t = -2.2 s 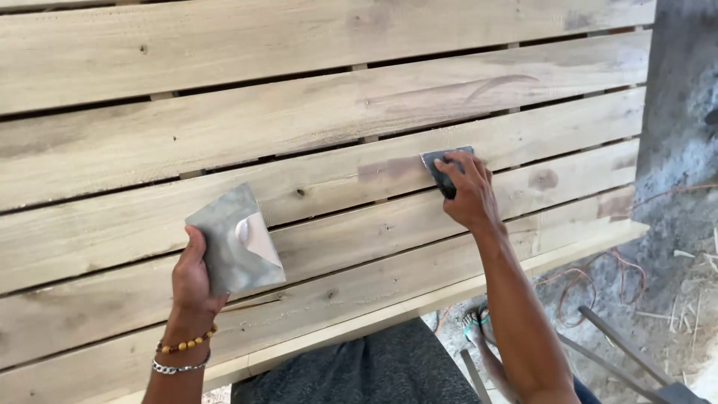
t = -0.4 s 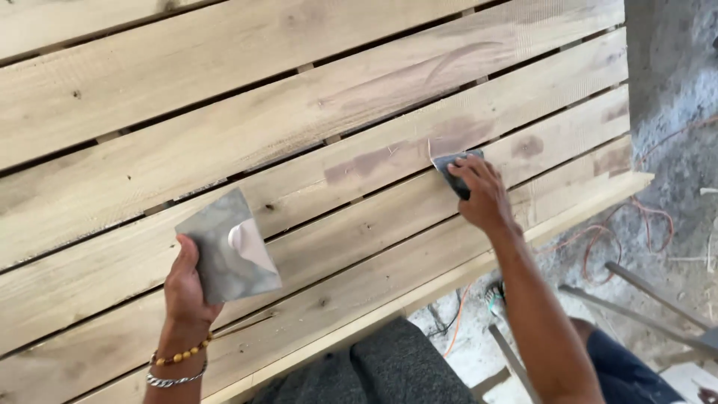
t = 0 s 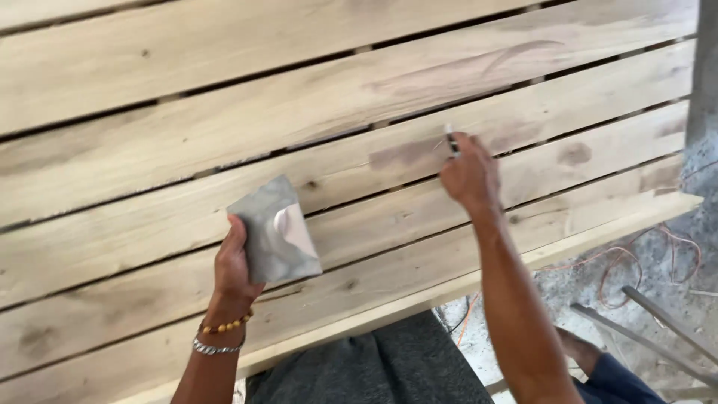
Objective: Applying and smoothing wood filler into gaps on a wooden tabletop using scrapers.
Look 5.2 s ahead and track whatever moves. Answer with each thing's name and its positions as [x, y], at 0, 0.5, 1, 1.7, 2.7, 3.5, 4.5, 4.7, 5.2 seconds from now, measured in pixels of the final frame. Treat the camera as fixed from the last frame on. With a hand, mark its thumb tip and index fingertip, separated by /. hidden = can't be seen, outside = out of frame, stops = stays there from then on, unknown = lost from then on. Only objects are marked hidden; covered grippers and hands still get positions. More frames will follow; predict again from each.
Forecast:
large gray metal scraper plate: [274, 230] [190, 246] [173, 229] [240, 236] [187, 212] [318, 265] [304, 246] [314, 241] [372, 230]
small scraper with black grip: [452, 141] [342, 178] [334, 176] [295, 249] [328, 199] [372, 271] [403, 231] [437, 262] [566, 219]
left hand: [230, 216]/[262, 205] [134, 244]/[177, 219] [110, 227]/[162, 203] [187, 222]/[229, 210] [130, 194]/[175, 185] [296, 237]/[314, 242] [275, 233]/[291, 226] [288, 227]/[306, 222] [347, 226]/[352, 212]
right hand: [454, 156]/[453, 132] [358, 201]/[340, 171] [345, 197]/[339, 167] [313, 264]/[275, 237] [327, 228]/[309, 189] [373, 291]/[362, 270] [407, 257]/[396, 223] [441, 287]/[427, 256] [541, 238]/[560, 214]

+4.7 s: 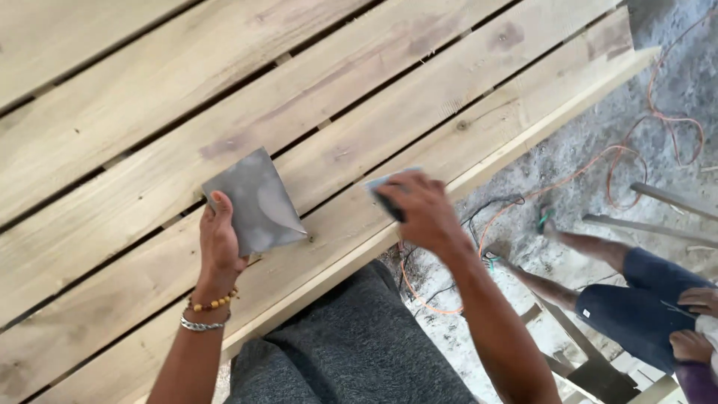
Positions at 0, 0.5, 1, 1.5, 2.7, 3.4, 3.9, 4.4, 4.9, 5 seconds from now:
large gray metal scraper plate: [255, 203] [314, 177] [349, 188] [360, 188] [378, 183] [372, 182] [369, 188] [366, 188] [329, 205] [313, 210]
small scraper with black grip: [392, 192] [515, 108] [491, 95] [492, 104] [490, 135] [516, 85] [492, 85] [514, 117] [476, 156] [445, 176]
left hand: [216, 193]/[243, 187] [280, 177]/[289, 165] [320, 194]/[318, 184] [331, 187]/[337, 178] [348, 177]/[358, 173] [342, 178]/[352, 172] [341, 185]/[352, 180] [337, 187]/[345, 179] [297, 219]/[306, 195] [283, 228]/[292, 204]
right hand: [404, 216]/[379, 188] [495, 137]/[507, 105] [474, 122]/[479, 92] [482, 135]/[481, 111] [480, 162]/[481, 136] [543, 81]/[510, 88] [523, 74]/[490, 90] [528, 142]/[505, 117] [495, 171]/[470, 149] [457, 201]/[433, 175]

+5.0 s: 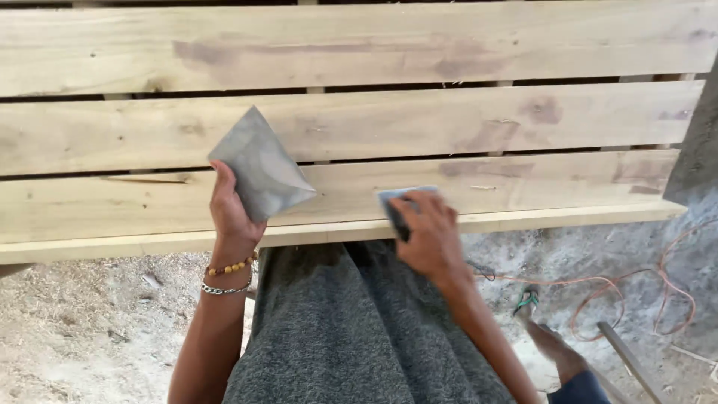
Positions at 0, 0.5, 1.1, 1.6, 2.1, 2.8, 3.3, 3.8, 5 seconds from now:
large gray metal scraper plate: [260, 165] [194, 165] [129, 165] [208, 178] [222, 185] outside outside outside [21, 197]
small scraper with black grip: [405, 208] [391, 191] [329, 209] [200, 224] [243, 233] [329, 197] [372, 226] [262, 204] [181, 215]
left hand: [216, 164]/[245, 148] [138, 170]/[174, 150] [59, 148]/[121, 136] [169, 153]/[214, 158] [199, 169]/[227, 181] outside outside outside outside/[15, 177]
right hand: [402, 237]/[394, 200] [395, 207]/[394, 180] [318, 211]/[331, 197] [218, 241]/[168, 218] [250, 272]/[216, 231] [338, 219]/[319, 185] [363, 238]/[371, 214] [246, 228]/[249, 199] [168, 237]/[171, 205]

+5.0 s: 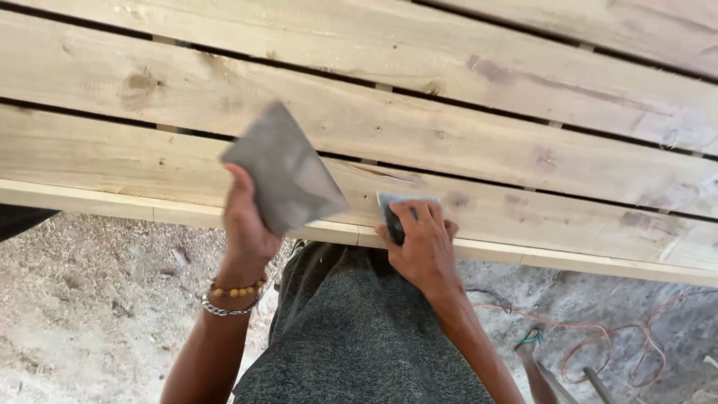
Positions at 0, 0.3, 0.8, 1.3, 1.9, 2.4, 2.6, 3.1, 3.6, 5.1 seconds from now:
large gray metal scraper plate: [284, 169] [358, 216] [347, 206] [215, 86] [223, 88] [235, 99] [241, 98] [248, 123] [268, 124] [301, 155]
small scraper with black grip: [405, 214] [390, 240] [383, 233] [367, 198] [363, 205] [387, 197] [387, 194] [382, 219] [379, 192] [414, 221]
left hand: [228, 167]/[267, 147] [321, 193]/[347, 194] [329, 190]/[339, 189] [158, 67]/[200, 80] [169, 57]/[216, 67] [187, 68]/[224, 84] [194, 72]/[227, 90] [207, 93]/[242, 105] [232, 97]/[268, 110] [268, 117]/[304, 135]
right hand: [384, 233]/[396, 203] [387, 272]/[387, 237] [371, 270]/[361, 233] [325, 222]/[352, 190] [326, 223]/[353, 197] [344, 222]/[376, 189] [354, 214]/[376, 188] [367, 235]/[382, 214] [350, 208]/[370, 186] [404, 226]/[408, 209]

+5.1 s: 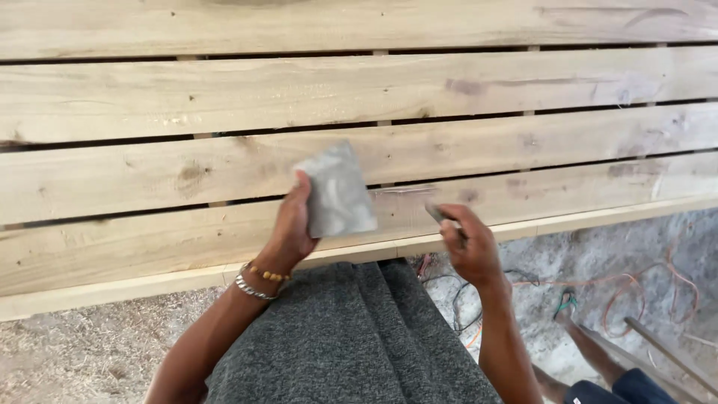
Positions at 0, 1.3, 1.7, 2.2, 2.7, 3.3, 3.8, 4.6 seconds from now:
large gray metal scraper plate: [335, 192] [332, 152] [344, 167] [324, 165] [327, 169] [349, 187] [301, 111] [290, 149]
small scraper with black grip: [442, 219] [431, 214] [427, 213] [406, 222] [396, 235] [409, 205] [453, 144] [401, 178]
left hand: [304, 170]/[331, 175] [301, 142]/[319, 156] [314, 152]/[336, 154] [294, 151]/[317, 151] [294, 153]/[317, 158] [334, 163]/[343, 173] [258, 95]/[289, 101] [255, 137]/[285, 134]
right hand: [435, 225]/[433, 210] [404, 245]/[419, 211] [401, 239]/[419, 212] [387, 243]/[398, 218] [383, 252]/[394, 230] [406, 230]/[392, 198] [451, 176]/[444, 143] [405, 205]/[392, 175]

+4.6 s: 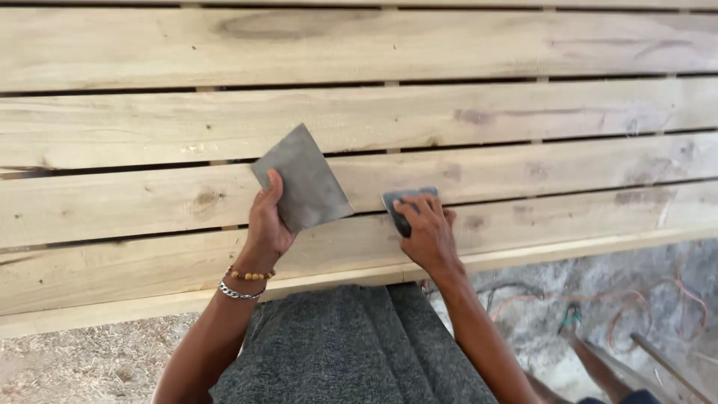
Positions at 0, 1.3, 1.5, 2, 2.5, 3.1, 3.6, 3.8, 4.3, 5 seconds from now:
large gray metal scraper plate: [303, 180] [320, 150] [316, 160] [321, 172] [392, 180] [334, 158] [383, 235] [410, 213] [428, 176] [385, 224]
small scraper with black grip: [408, 206] [441, 153] [457, 149] [458, 148] [444, 195] [468, 161] [448, 113] [462, 134] [471, 121] [417, 105]
left hand: [270, 170]/[297, 164] [297, 134]/[312, 141] [296, 141]/[309, 154] [301, 155]/[314, 164] [368, 156]/[383, 161] [318, 170]/[334, 171] [373, 249]/[381, 234] [387, 224]/[393, 212] [405, 183]/[409, 167] [373, 241]/[378, 220]
right hand: [412, 232]/[400, 203] [448, 184]/[433, 154] [456, 179]/[443, 150] [460, 175]/[450, 143] [449, 215]/[438, 194] [493, 179]/[456, 167] [483, 113]/[444, 128] [487, 129]/[452, 147] [494, 125]/[464, 143] [464, 95]/[443, 127]

